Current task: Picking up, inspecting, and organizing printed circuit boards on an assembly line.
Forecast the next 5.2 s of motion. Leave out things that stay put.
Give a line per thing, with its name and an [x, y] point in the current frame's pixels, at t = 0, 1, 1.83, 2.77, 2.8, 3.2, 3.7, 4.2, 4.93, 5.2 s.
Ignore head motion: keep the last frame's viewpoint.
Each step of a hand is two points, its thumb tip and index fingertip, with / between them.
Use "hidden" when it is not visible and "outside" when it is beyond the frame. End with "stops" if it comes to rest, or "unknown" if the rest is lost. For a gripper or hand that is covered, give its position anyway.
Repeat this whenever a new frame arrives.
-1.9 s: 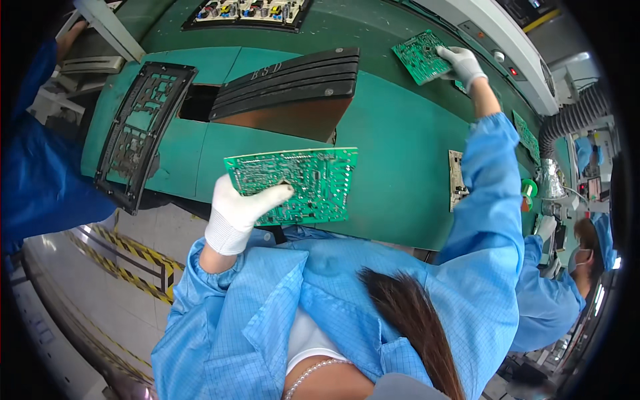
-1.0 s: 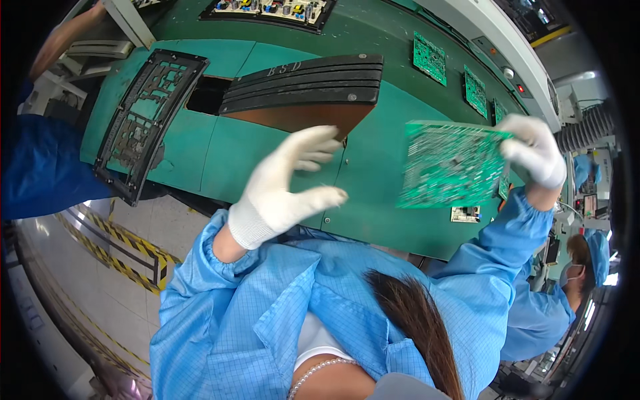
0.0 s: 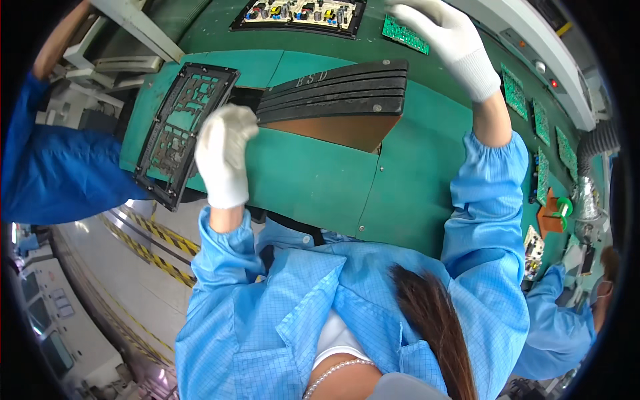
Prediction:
black circuit board carrier tray: [298, 16] [304, 11] [344, 32] [178, 128] [178, 128] [182, 126] stops
green and cream circuit board: [324, 13] [328, 10] hidden [184, 94] [184, 95] [187, 93] [188, 91] [190, 97] [196, 93] [196, 94]
green and cream circuit board: [270, 11] [283, 6] hidden [156, 152] [156, 152] [157, 150] [158, 149] [160, 155] stops
left hand: [216, 119]/[235, 103] [262, 3]/[273, 13] [276, 21]/[288, 24] [168, 140]/[181, 131] [168, 141]/[180, 131] [170, 142]/[182, 133] [171, 142]/[183, 133] [197, 165]/[217, 166] [161, 189]/[158, 187] [163, 193]/[154, 193]
right hand: [404, 23]/[400, 10] [298, 108]/[323, 102] [321, 100]/[326, 85] [325, 97]/[330, 80] [325, 97]/[330, 79] [323, 98]/[328, 79] [325, 98]/[330, 79] [328, 96]/[329, 79] [325, 95]/[330, 78] [329, 98]/[332, 82]

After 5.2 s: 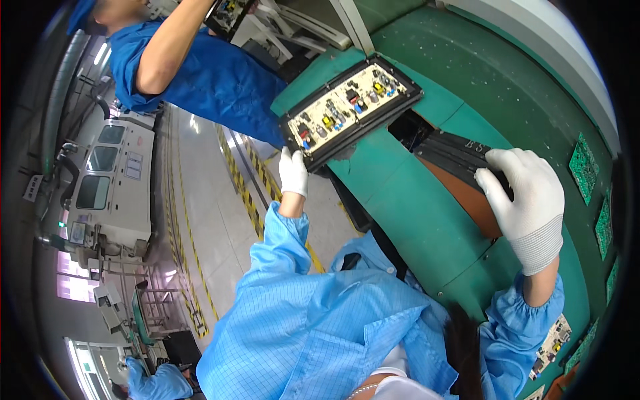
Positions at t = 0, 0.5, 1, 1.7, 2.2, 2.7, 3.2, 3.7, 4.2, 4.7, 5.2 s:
left hand: [297, 152]/[288, 146] [295, 153]/[298, 143] [293, 152]/[294, 142] [293, 150]/[292, 140] [294, 152]/[286, 145] [320, 149]/[310, 138] [362, 132]/[350, 119] [398, 114]/[394, 89] [387, 123]/[381, 101] [310, 170]/[298, 152] [296, 150]/[288, 147]

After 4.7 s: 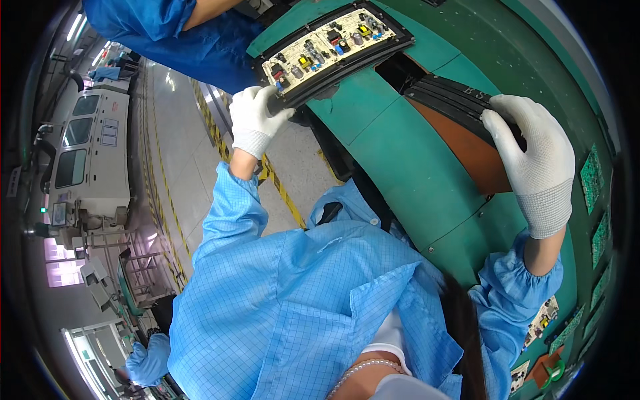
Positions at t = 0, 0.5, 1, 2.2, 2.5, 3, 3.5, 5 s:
left hand: [288, 113]/[275, 93] [273, 92]/[264, 89] [267, 75]/[253, 65] [259, 60]/[258, 53] [276, 38]/[278, 32] [315, 25]/[304, 20] [361, 6]/[341, 3] [374, 23]/[362, 8]

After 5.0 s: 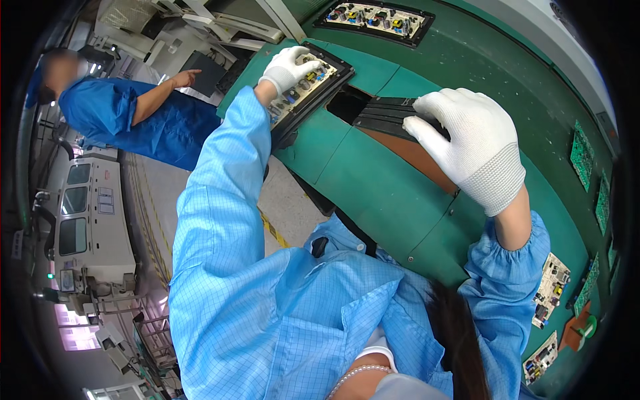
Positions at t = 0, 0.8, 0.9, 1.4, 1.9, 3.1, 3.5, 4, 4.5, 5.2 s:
green and cream circuit board: [314, 73] [314, 73] [314, 73] [314, 73] [314, 73] [312, 71] [304, 64] [219, 33] [420, 108] [426, 70]
green and cream circuit board: [281, 104] [281, 104] [281, 104] [281, 104] [281, 104] [254, 111] [249, 110] [258, 109] [342, 164] [356, 78]
left hand: [318, 63]/[305, 51] [326, 74]/[312, 52] [326, 76]/[313, 51] [328, 73]/[312, 56] [327, 74]/[313, 53] [308, 86]/[300, 82] [300, 81]/[292, 76] [217, 48]/[213, 34] [358, 109]/[376, 95] [353, 87]/[358, 58]
right hand: [419, 126]/[429, 115] [418, 124]/[430, 116] [419, 123]/[430, 115] [419, 124]/[429, 117] [419, 124]/[431, 116] [420, 124]/[430, 114] [420, 125]/[430, 114] [418, 124]/[430, 115] [419, 112]/[432, 44] [570, 60]/[559, 45]

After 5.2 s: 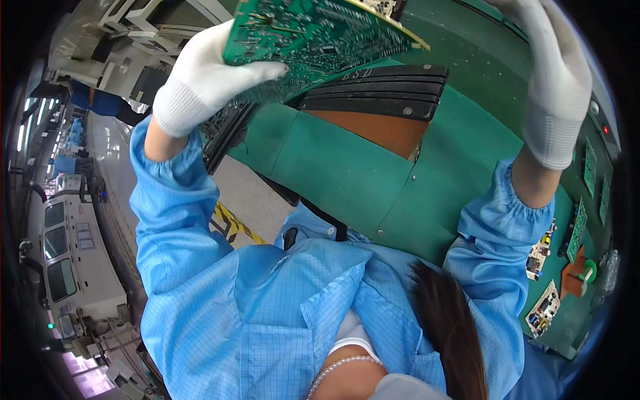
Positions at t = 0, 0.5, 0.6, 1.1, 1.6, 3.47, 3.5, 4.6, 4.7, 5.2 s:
green and cream circuit board: [350, 35] [371, 57] [371, 62] [239, 80] [372, 51] [348, 90] [339, 89] [424, 67] [422, 69] [541, 78]
green and cream circuit board: [285, 60] [321, 67] [321, 68] [133, 70] [239, 48] [278, 106] [269, 105] [248, 76] [247, 77] [243, 82]
left hand: [281, 69]/[285, 40] [317, 74]/[334, 42] [318, 81]/[332, 44] [200, 91]/[191, 72] [257, 83]/[278, 76] [235, 121]/[257, 108] [232, 121]/[258, 107] [237, 80]/[244, 61] [241, 77]/[249, 60] [219, 87]/[233, 79]
right hand: outside outside outside [431, 21]/[428, 14] [355, 1]/outside [367, 122]/[369, 115] [375, 106]/[378, 98] [439, 37]/[447, 21] [417, 36]/[430, 13] [550, 57]/[553, 66]

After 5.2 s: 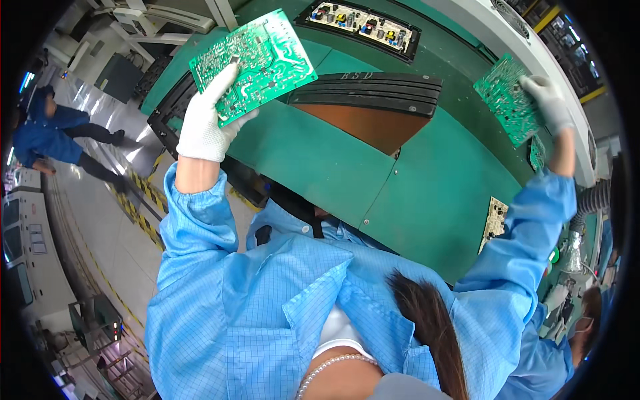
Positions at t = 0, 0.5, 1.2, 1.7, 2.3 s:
green and cream circuit board: [509, 98] [490, 106] [490, 110] stops
green and cream circuit board: [254, 66] [287, 76] [468, 99] [456, 71] [462, 73]
left hand: [227, 67]/[237, 63] [254, 66]/[275, 66] [276, 67]/[290, 66] [282, 121]/[278, 113] [279, 124]/[275, 119]
right hand: [521, 82]/[522, 89] [496, 96]/[512, 105] [489, 83]/[471, 72] [472, 71]/[469, 71] [416, 59]/[416, 54]

